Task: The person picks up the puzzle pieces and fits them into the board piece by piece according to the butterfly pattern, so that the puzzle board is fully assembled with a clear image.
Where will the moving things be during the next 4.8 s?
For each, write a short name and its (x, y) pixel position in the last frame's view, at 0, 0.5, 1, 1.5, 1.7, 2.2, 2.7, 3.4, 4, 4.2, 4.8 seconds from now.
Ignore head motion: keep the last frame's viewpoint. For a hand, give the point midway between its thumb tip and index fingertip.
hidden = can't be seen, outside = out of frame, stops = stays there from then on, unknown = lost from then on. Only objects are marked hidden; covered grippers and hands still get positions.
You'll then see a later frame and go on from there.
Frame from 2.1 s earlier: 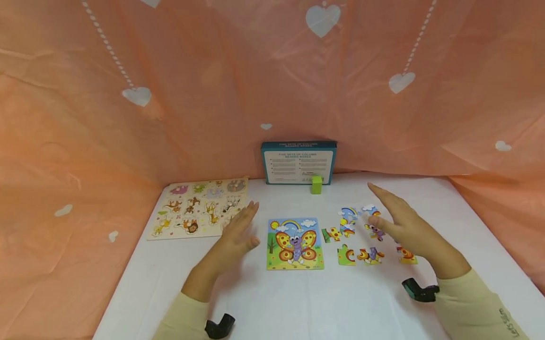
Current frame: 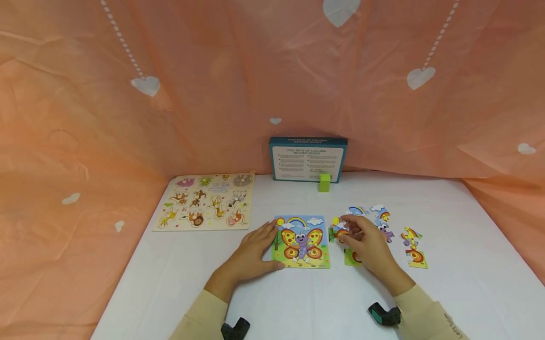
sun corner puzzle piece: (340, 226) (299, 231) (296, 231) (286, 225) stops
right hand: (338, 227) (299, 236) (297, 243) (285, 239) (281, 238) (280, 233) (302, 213) (366, 182) (363, 201) (359, 210) (361, 211)

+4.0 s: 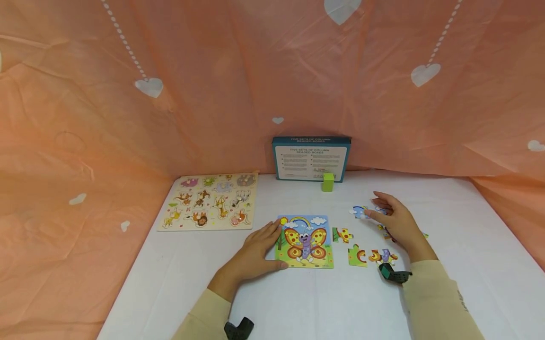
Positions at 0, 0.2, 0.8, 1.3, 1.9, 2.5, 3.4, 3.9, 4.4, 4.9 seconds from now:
rainbow puzzle piece: (360, 212) (361, 211) (361, 214) (356, 213) (317, 224) (302, 226) stops
right hand: (367, 201) (363, 210) (365, 211) (360, 207) (324, 217) (310, 224) (296, 232) (295, 238) (300, 229) (343, 209)

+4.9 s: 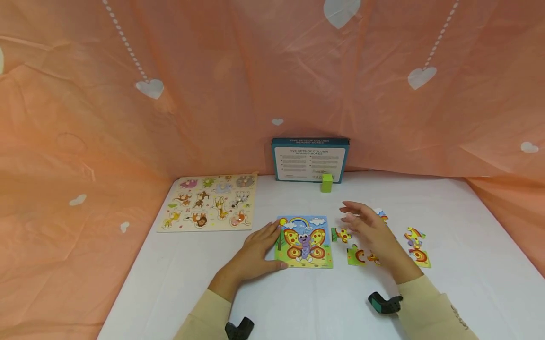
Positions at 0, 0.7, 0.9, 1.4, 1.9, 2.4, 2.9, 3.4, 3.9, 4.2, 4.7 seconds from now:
cloud corner puzzle piece: (381, 215) (381, 215) (381, 215) (378, 214) (376, 214) (378, 215) (366, 212) (347, 216) (323, 225) (318, 224) (318, 223)
right hand: (342, 209) (391, 196) (388, 200) (375, 215) (374, 216) (378, 213) (366, 208) (346, 214) (325, 221) (319, 220) (320, 216)

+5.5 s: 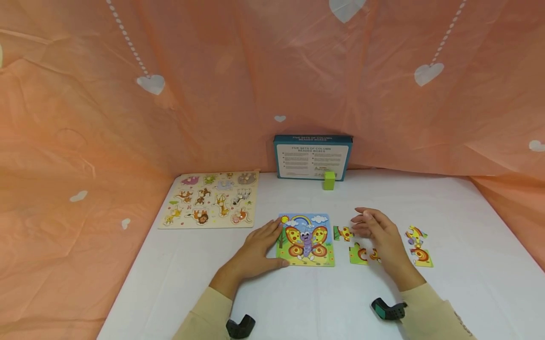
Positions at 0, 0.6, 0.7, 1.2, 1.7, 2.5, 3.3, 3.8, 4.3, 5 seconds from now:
butterfly face puzzle piece: (388, 235) (388, 235) (388, 235) (388, 235) (389, 234) (399, 241) (404, 238) (394, 234) (368, 237) (323, 243)
right hand: (358, 212) (404, 211) (410, 209) (405, 214) (386, 233) (391, 231) (395, 237) (388, 228) (366, 231) (323, 241)

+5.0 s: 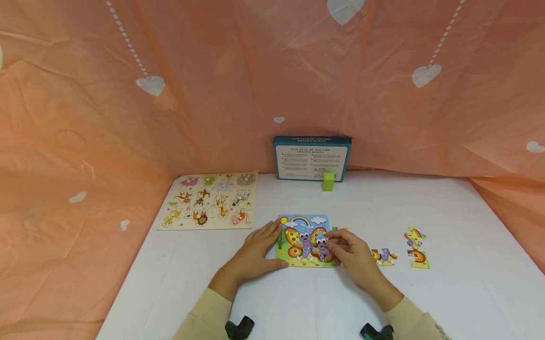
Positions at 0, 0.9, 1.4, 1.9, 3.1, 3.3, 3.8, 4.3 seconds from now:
butterfly face puzzle piece: (322, 244) (303, 237) stops
right hand: (322, 242) (305, 236) (294, 251) (295, 251) (295, 248) (299, 245) (333, 226) (361, 213)

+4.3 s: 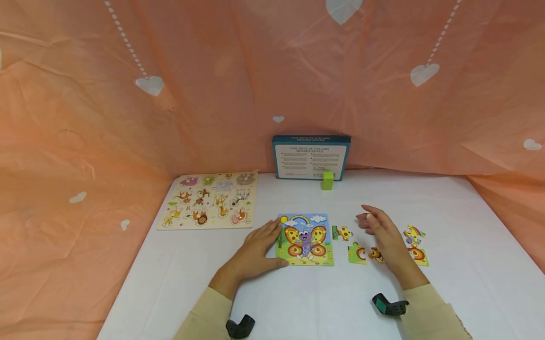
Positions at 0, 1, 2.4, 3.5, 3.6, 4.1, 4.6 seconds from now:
tree and wing puzzle piece: (342, 232) (344, 231) (304, 238) (289, 236) stops
right hand: (361, 211) (347, 230) (310, 241) (291, 239) (287, 243) stops

